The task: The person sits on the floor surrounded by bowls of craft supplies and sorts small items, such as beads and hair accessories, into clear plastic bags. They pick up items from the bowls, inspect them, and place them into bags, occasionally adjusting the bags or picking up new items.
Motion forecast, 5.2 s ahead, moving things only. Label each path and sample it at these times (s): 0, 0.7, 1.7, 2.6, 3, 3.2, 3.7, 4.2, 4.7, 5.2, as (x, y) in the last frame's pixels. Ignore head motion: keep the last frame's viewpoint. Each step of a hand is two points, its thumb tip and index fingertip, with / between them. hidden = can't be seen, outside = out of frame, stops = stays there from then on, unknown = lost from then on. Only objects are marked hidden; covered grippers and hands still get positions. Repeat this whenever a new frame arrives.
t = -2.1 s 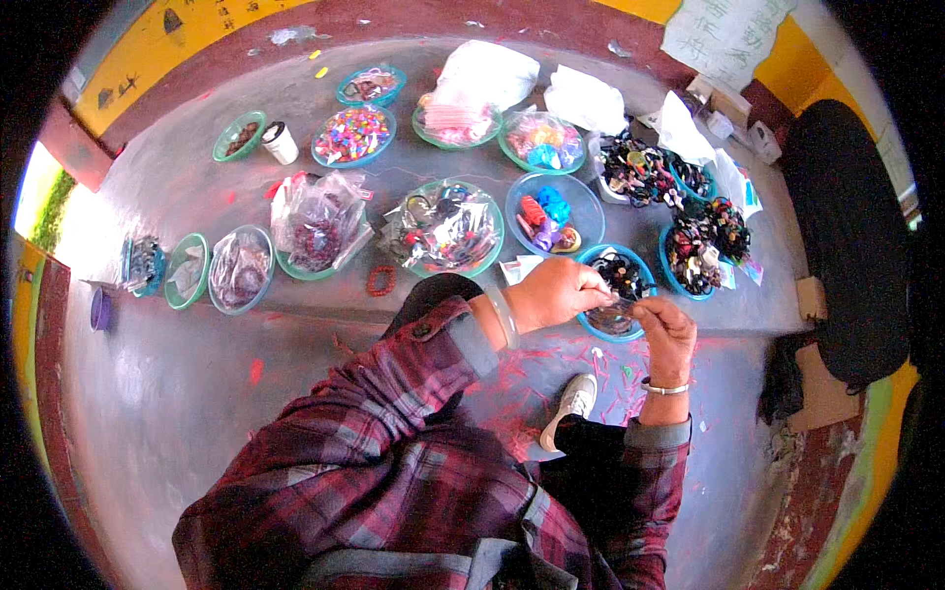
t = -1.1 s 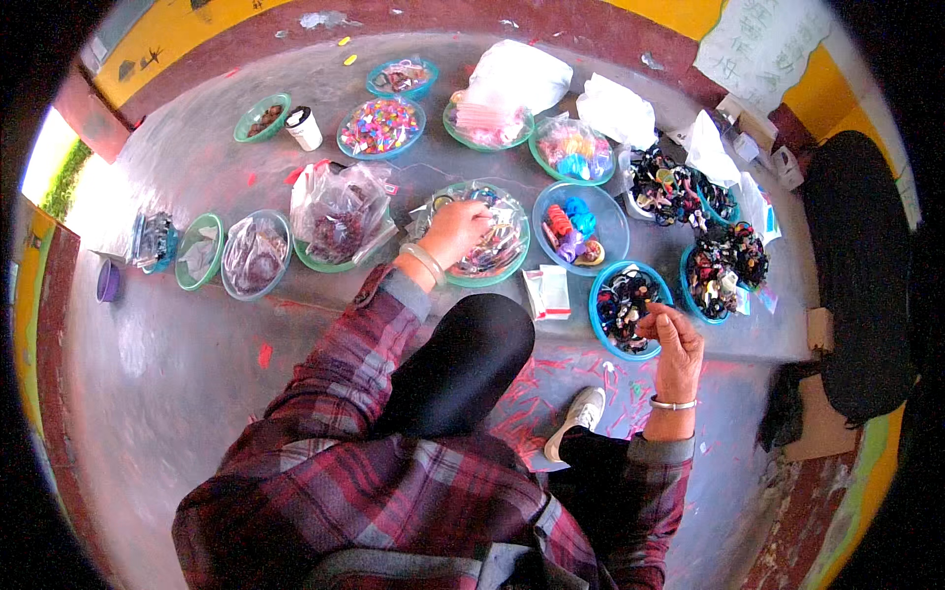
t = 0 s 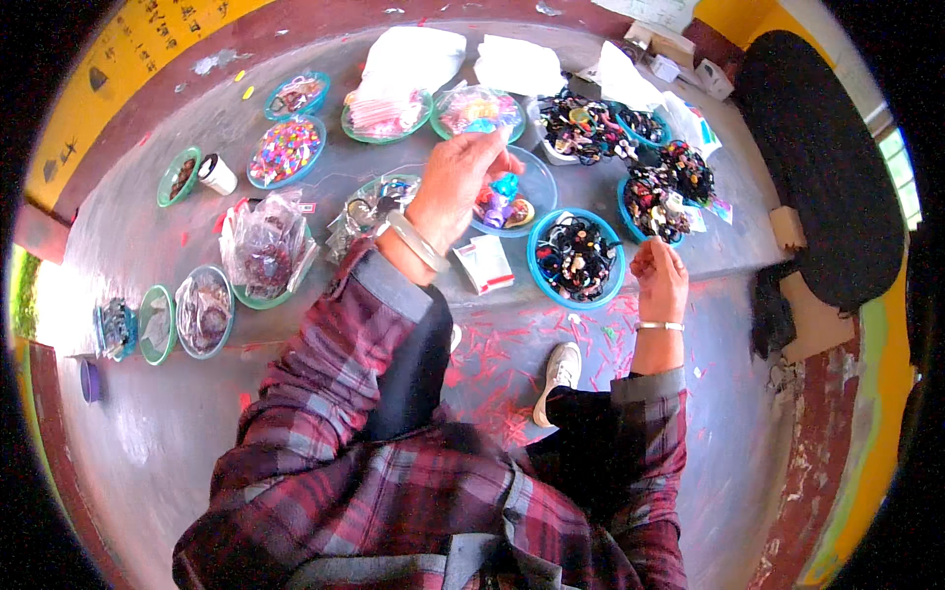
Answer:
small stack of red-striped clear bags: (484, 264) (484, 264) (484, 253) (580, 195) (566, 198) (569, 196) (571, 195) (569, 207) (561, 208) (584, 235)
left hand: (498, 138)/(500, 167) (447, 149)/(461, 161) (473, 158)/(482, 169) (517, 173)/(524, 180) (565, 202)/(571, 200) (560, 198)/(565, 197) (561, 196)/(560, 173) (562, 211)/(559, 200) (553, 200)/(561, 195) (577, 225)/(590, 217)
right hand: (658, 239)/(645, 246) (499, 287)/(502, 291) (480, 286)/(490, 281) (601, 229)/(589, 227) (588, 232)/(579, 231) (591, 231)/(588, 232) (598, 229)/(596, 225) (581, 240)/(587, 231) (567, 243)/(572, 235) (606, 231)/(604, 224)

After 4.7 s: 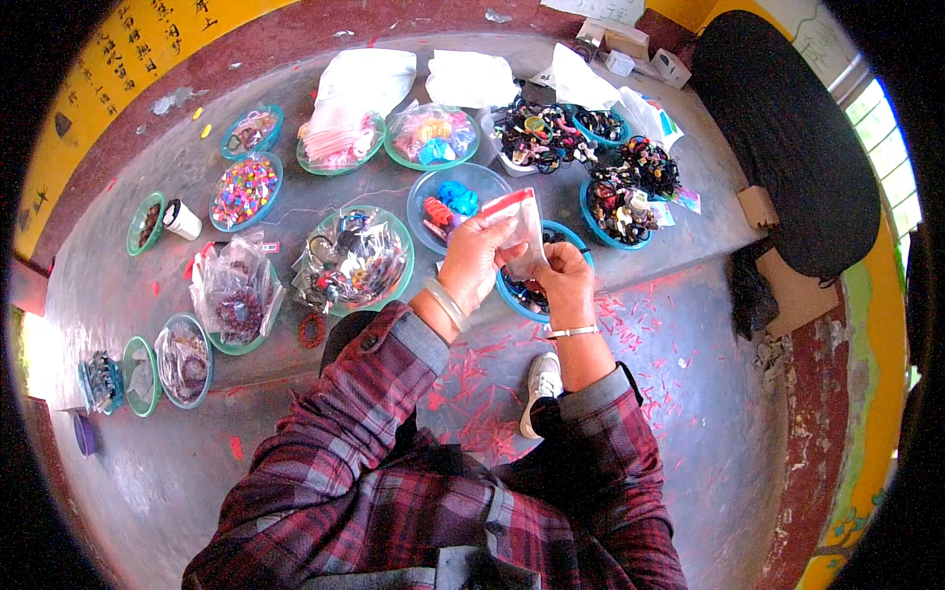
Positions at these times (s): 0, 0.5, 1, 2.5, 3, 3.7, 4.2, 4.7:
small stack of red-striped clear bags: (518, 232) (544, 258) (542, 257) (539, 257) (500, 242) (458, 284) (447, 271) (447, 271)
single clear bag with red strip: hidden hidden hidden (604, 235) (627, 234) (614, 238) (551, 247) (543, 254)
left hand: (512, 220)/(521, 214) (539, 244)/(552, 233) (535, 244)/(548, 231) (529, 246)/(538, 229) (501, 244)/(506, 229) (445, 272)/(446, 266) (501, 222)/(517, 232) (530, 248)/(533, 245)
right hand: (532, 261)/(536, 252) (570, 245)/(567, 239) (580, 239)/(571, 241) (626, 242)/(610, 235) (645, 243)/(633, 235) (630, 242)/(618, 239) (592, 251)/(578, 243) (587, 248)/(577, 244)

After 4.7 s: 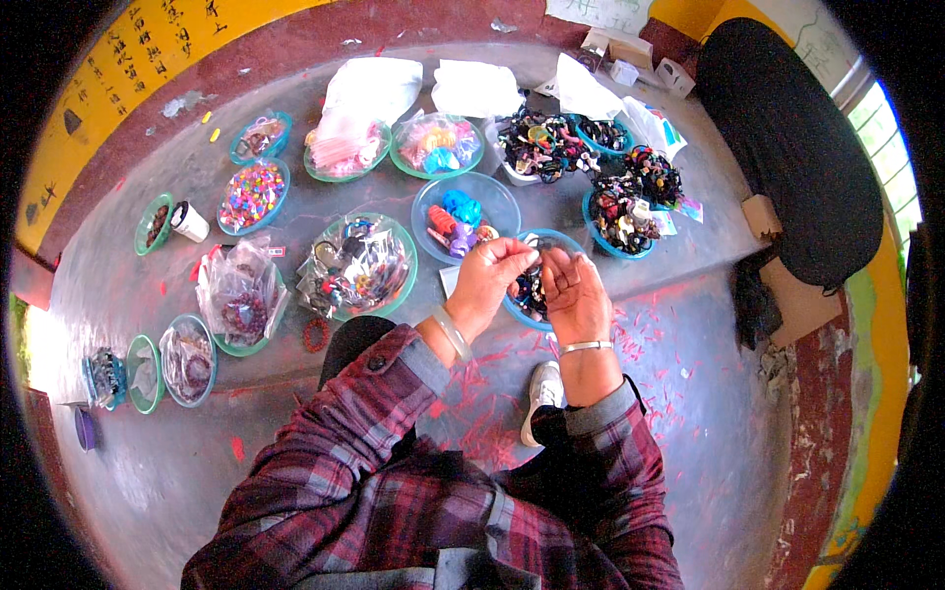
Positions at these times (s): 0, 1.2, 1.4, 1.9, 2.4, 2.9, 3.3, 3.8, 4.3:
left hand: (530, 256)/(533, 253) (532, 263)/(535, 269) (533, 265)/(536, 272) (534, 269)/(536, 272) (536, 273)/(537, 274) (537, 275)/(539, 273) (532, 266)/(537, 269) (527, 261)/(531, 264) (547, 269)/(545, 275)
right hand: (587, 257)/(577, 252) (561, 272)/(556, 271) (558, 276)/(554, 278) (551, 279)/(557, 281) (548, 279)/(556, 281) (550, 283)/(555, 275) (553, 279)/(557, 274) (550, 283)/(554, 280) (541, 278)/(556, 277)

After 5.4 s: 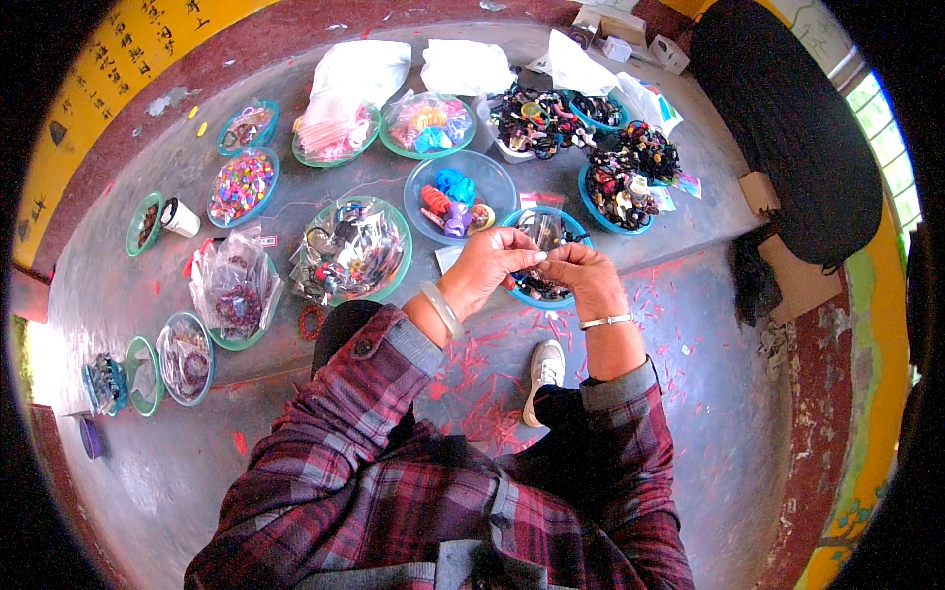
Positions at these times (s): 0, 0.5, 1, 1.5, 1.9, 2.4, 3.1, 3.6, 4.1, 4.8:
left hand: (538, 255)/(535, 252) (537, 260)/(542, 250) (533, 250)/(531, 249) stops
right hand: (546, 264)/(548, 262) (549, 261)/(548, 254) (548, 261)/(549, 251) (548, 261)/(553, 260) (544, 263)/(548, 262) (542, 264)/(549, 264) (553, 256)/(561, 254) (564, 249)/(567, 245) (558, 255)/(556, 252) (552, 263)/(545, 241)

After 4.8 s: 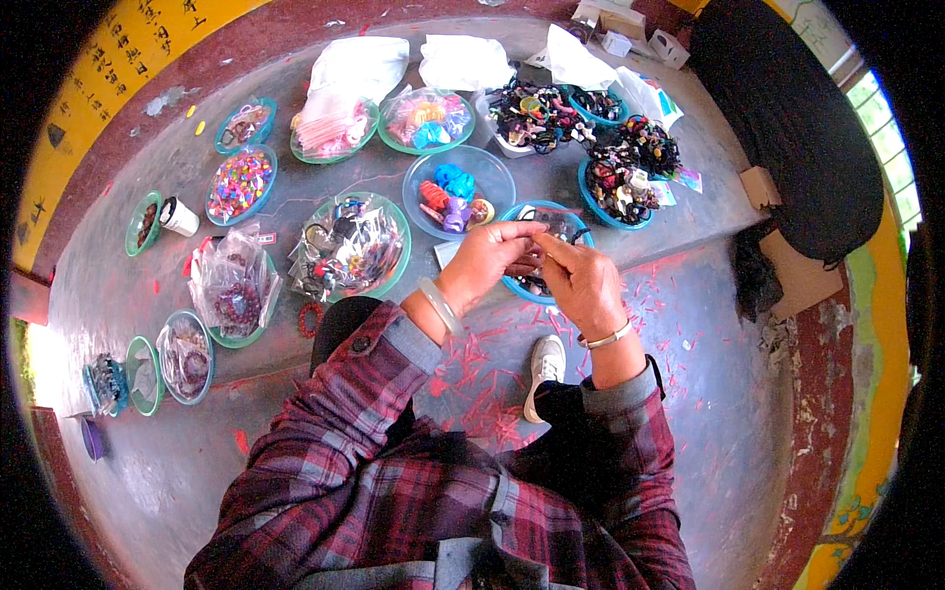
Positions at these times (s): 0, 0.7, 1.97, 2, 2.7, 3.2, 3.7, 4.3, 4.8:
single clear bag with red strip: (543, 230) (538, 217) (553, 250) (554, 250) (541, 244) (542, 240) (543, 251) (542, 251) (551, 248)
left hand: (531, 238)/(546, 233) (520, 234)/(525, 211) (544, 262)/(546, 257) (543, 260)/(545, 257) (538, 249)/(544, 246) (533, 246)/(538, 244) (534, 254)/(538, 245) (536, 256)/(541, 248) (539, 264)/(544, 263)
right hand: (551, 258)/(544, 236) (557, 238)/(549, 239) (568, 278)/(565, 280) (567, 276)/(564, 277) (549, 270)/(553, 267) (571, 251)/(575, 243) (556, 258)/(555, 242) (551, 259)/(554, 247) (552, 261)/(555, 253)

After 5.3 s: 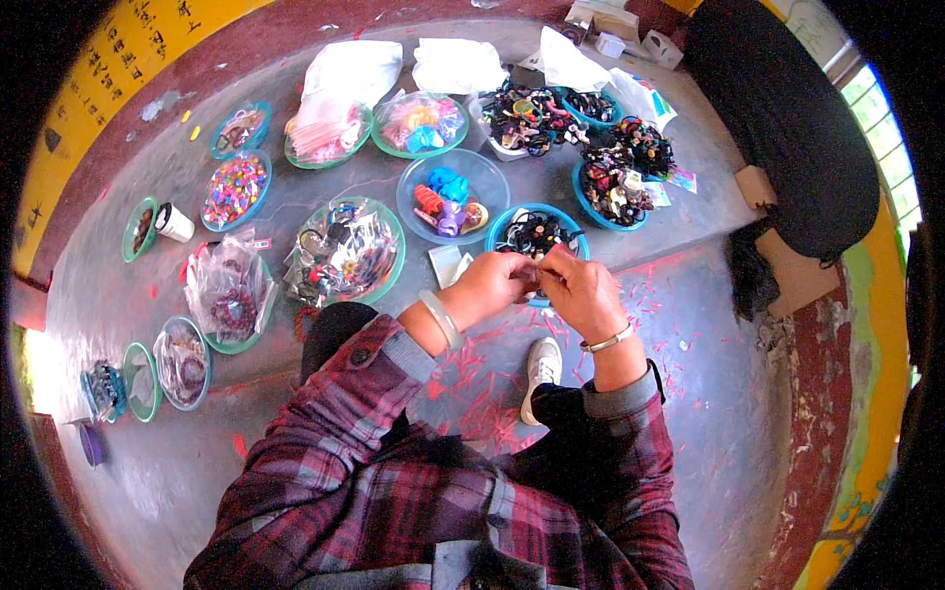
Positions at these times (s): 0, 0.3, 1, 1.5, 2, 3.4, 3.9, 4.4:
single clear bag with red strip: (543, 265) (546, 267) (537, 264) (528, 254) (516, 249) (505, 218) (506, 219) (511, 227)
black hair tie with ornament: hidden hidden hidden hidden hidden (554, 272) (596, 238) (585, 249)
left hand: (533, 283)/(542, 272) (540, 285)/(547, 271) (540, 268)/(548, 261) (527, 245)/(535, 247) (515, 233)/(524, 239) (502, 213)/(511, 217) (503, 213)/(512, 221) (507, 223)/(517, 230)
right hand: (547, 272)/(548, 271) (542, 275)/(548, 279) (551, 265)/(541, 250) (545, 255)/(538, 233) (540, 254)/(528, 228) (539, 262)/(543, 265) (611, 203)/(595, 201) (620, 216)/(597, 224)

